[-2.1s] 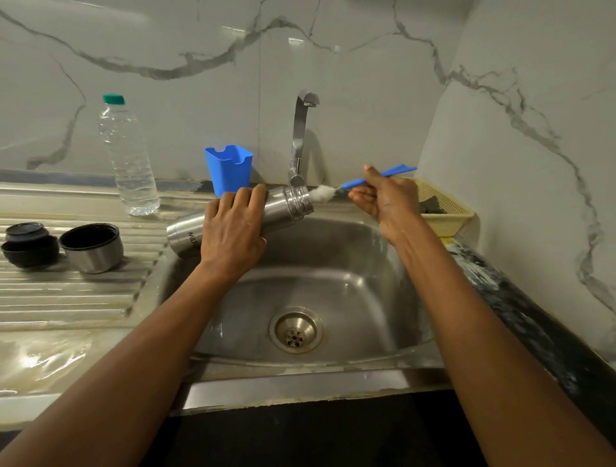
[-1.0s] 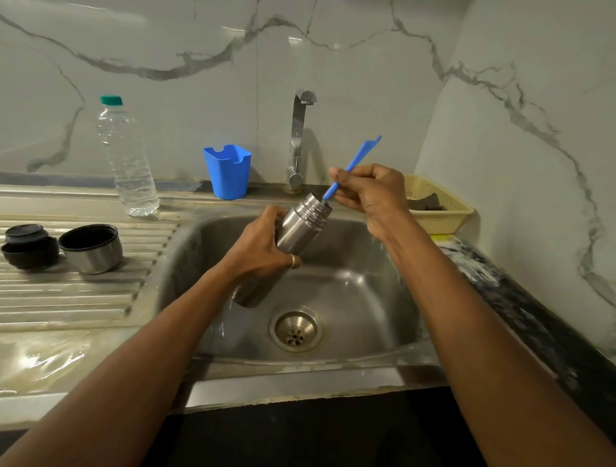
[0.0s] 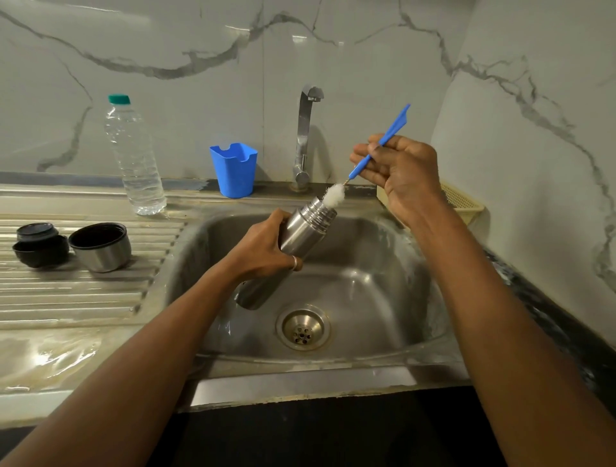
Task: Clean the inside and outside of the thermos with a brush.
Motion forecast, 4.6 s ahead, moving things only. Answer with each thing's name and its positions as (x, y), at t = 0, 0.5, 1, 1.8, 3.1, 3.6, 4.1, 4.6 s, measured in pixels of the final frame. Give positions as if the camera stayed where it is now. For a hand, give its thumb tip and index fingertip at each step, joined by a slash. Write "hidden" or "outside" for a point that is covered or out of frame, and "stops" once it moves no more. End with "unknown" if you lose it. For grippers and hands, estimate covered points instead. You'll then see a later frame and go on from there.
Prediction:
blue and white bottle brush: (336, 194) (331, 195) (329, 197) (324, 198) (326, 195) (336, 195) (330, 195) (336, 190)
right hand: (370, 151)/(368, 148) (344, 159)/(353, 170) (342, 162)/(349, 169) (335, 163)/(349, 172) (347, 158)/(347, 167) (380, 146)/(375, 152) (361, 145)/(370, 158) (340, 173)/(339, 186)

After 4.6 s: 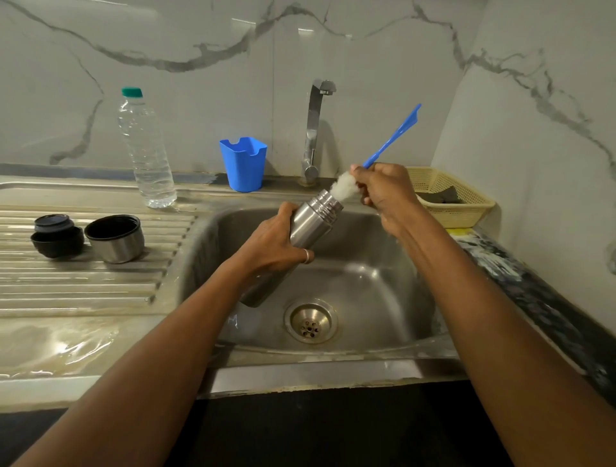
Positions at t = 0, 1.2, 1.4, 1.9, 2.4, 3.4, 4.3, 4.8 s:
stainless steel thermos: (292, 248) (295, 256) (297, 254) (299, 255) (301, 254) (290, 240) (280, 235) (297, 246)
blue and white bottle brush: (346, 185) (395, 170) (399, 168) (404, 167) (412, 163) (415, 160) (403, 167) (404, 150)
left hand: (313, 253)/(302, 209) (312, 268)/(306, 223) (314, 267)/(308, 223) (317, 269)/(312, 226) (317, 268)/(313, 222) (309, 261)/(307, 212) (304, 255)/(297, 206) (315, 259)/(307, 210)
right hand: (351, 168)/(350, 181) (411, 147)/(406, 164) (417, 145)/(410, 165) (420, 143)/(415, 164) (429, 139)/(424, 161) (437, 133)/(426, 154) (369, 164)/(385, 169) (360, 176)/(364, 174)

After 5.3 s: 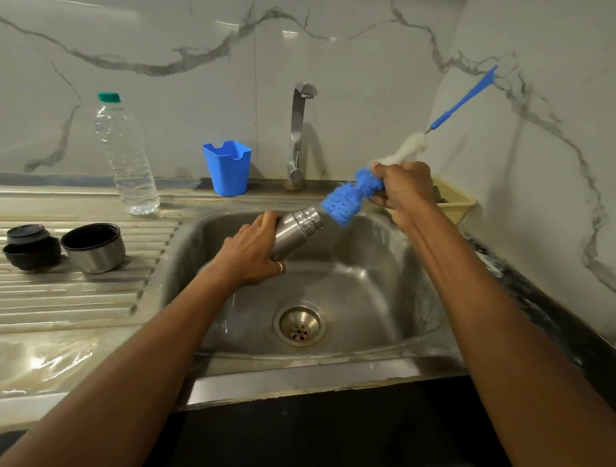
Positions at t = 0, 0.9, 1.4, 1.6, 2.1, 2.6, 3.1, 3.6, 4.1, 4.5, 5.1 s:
stainless steel thermos: (263, 246) (264, 240) (265, 241) (265, 242) (258, 237) (246, 237) (246, 236) (249, 228) (246, 219) (243, 216) (237, 216)
blue and white bottle brush: (413, 145) (419, 176) (384, 147) (372, 190) (372, 239) (356, 228) (350, 231) (353, 225) (343, 225) stops
left hand: (285, 268)/(281, 217) (287, 246)/(275, 197) (286, 248)/(276, 200) (287, 250)/(274, 200) (285, 243)/(271, 195) (283, 238)/(263, 196) (285, 243)/(272, 206) (286, 234)/(275, 192) (263, 233)/(258, 208) (260, 232)/(256, 201) (257, 237)/(249, 202)
right hand: (372, 166)/(377, 170) (384, 215)/(376, 181) (378, 204)/(368, 171) (386, 179)/(368, 186) (355, 225)/(370, 178) (342, 230)/(328, 187) (337, 229)/(324, 194) (340, 223)/(326, 186) (330, 222)/(318, 187) (331, 218)/(321, 181) (330, 222)/(319, 186)

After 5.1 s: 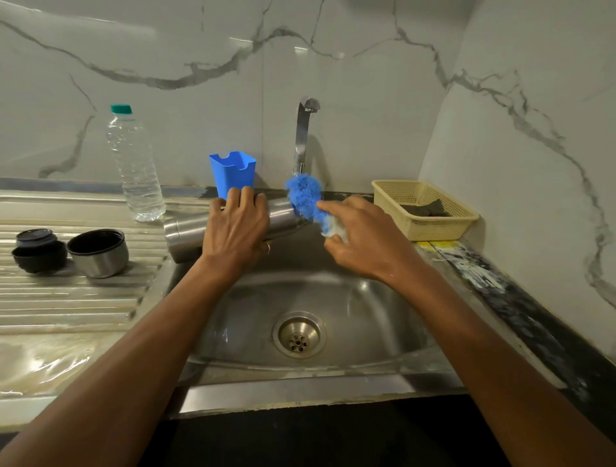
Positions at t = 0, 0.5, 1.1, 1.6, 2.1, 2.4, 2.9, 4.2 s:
stainless steel thermos: (239, 225) (245, 218) (231, 212) (220, 220) (217, 223) (222, 227) (222, 228) (235, 221)
blue and white bottle brush: (344, 237) (345, 230) (345, 233) (353, 206) (267, 140) (257, 115) (257, 122) (352, 227)
left hand: (258, 247)/(251, 212) (258, 229)/(269, 204) (237, 221)/(254, 209) (231, 223)/(245, 216) (234, 236)/(244, 214) (236, 237)/(249, 212) (235, 239)/(248, 210) (245, 235)/(255, 210)
right hand: (330, 234)/(320, 197) (330, 227)/(321, 189) (327, 232)/(320, 196) (334, 211)/(328, 170) (250, 145)/(245, 130) (241, 115)/(238, 117) (241, 129)/(249, 130) (341, 218)/(335, 192)

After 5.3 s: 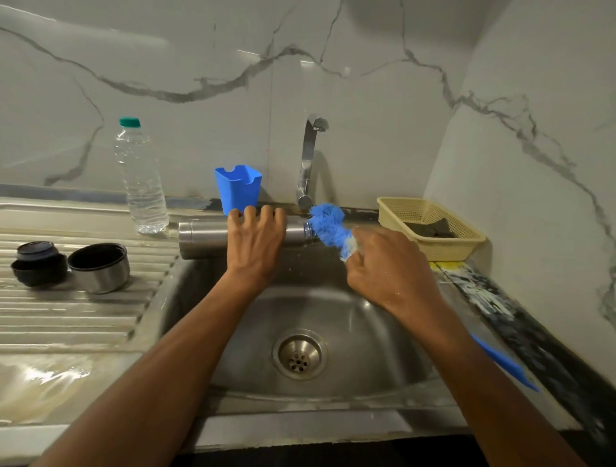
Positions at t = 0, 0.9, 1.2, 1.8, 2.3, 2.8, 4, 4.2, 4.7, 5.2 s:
stainless steel thermos: (248, 236) (263, 239) (262, 247) (275, 255) (278, 252) (290, 244) (295, 252) (293, 255) stops
blue and white bottle brush: (369, 263) (368, 250) (359, 250) (353, 244) (350, 247) (348, 242) (349, 244) (347, 242) (350, 248) (345, 244)
left hand: (258, 245)/(270, 230) (282, 254)/(284, 224) (297, 261)/(286, 228) (305, 242)/(278, 225) (307, 228)/(288, 224) (304, 210)/(299, 215) (294, 189)/(310, 215) (292, 191)/(310, 218) (306, 194)/(313, 220) (293, 195)/(307, 218)
right hand: (359, 250)/(362, 251) (357, 237)/(358, 218) (349, 239)/(348, 218) (348, 229)/(350, 197) (343, 231)/(348, 211) (344, 222)/(350, 206) (341, 226)/(349, 199) (342, 224)/(348, 197) (345, 228)/(350, 207) (343, 224)/(348, 197)

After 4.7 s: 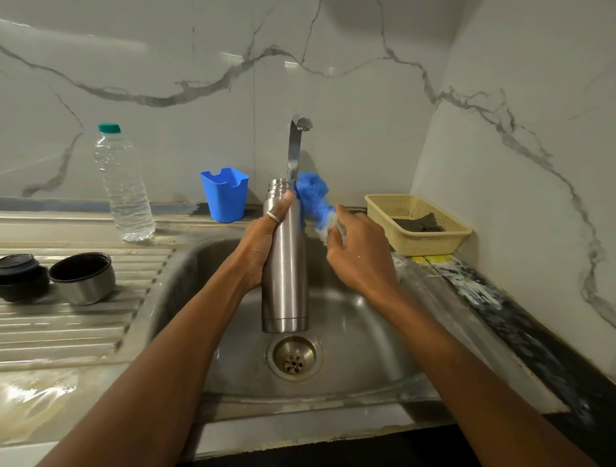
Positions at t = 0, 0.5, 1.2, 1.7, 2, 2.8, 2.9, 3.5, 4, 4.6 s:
stainless steel thermos: (285, 257) (282, 259) (282, 257) (278, 256) (276, 259) (267, 259) (263, 255) (269, 261) stops
blue and white bottle brush: (339, 246) (334, 242) (334, 242) (338, 239) (335, 241) (342, 277) (345, 286) (341, 251) (350, 296) (346, 260)
left hand: (292, 194)/(301, 220) (279, 195)/(295, 218) (272, 190)/(289, 215) (267, 186)/(296, 217) (272, 192)/(290, 216) (258, 196)/(277, 226) (252, 193)/(272, 219) (275, 206)/(283, 226) (266, 190)/(287, 227) (277, 200)/(289, 221)
right hand: (333, 227)/(337, 205) (330, 222)/(335, 195) (330, 224)/(335, 196) (337, 224)/(341, 193) (332, 226)/(335, 196) (327, 277)/(309, 241) (328, 289)/(306, 256) (331, 248)/(320, 214) (331, 302)/(306, 268) (336, 261)/(322, 226)

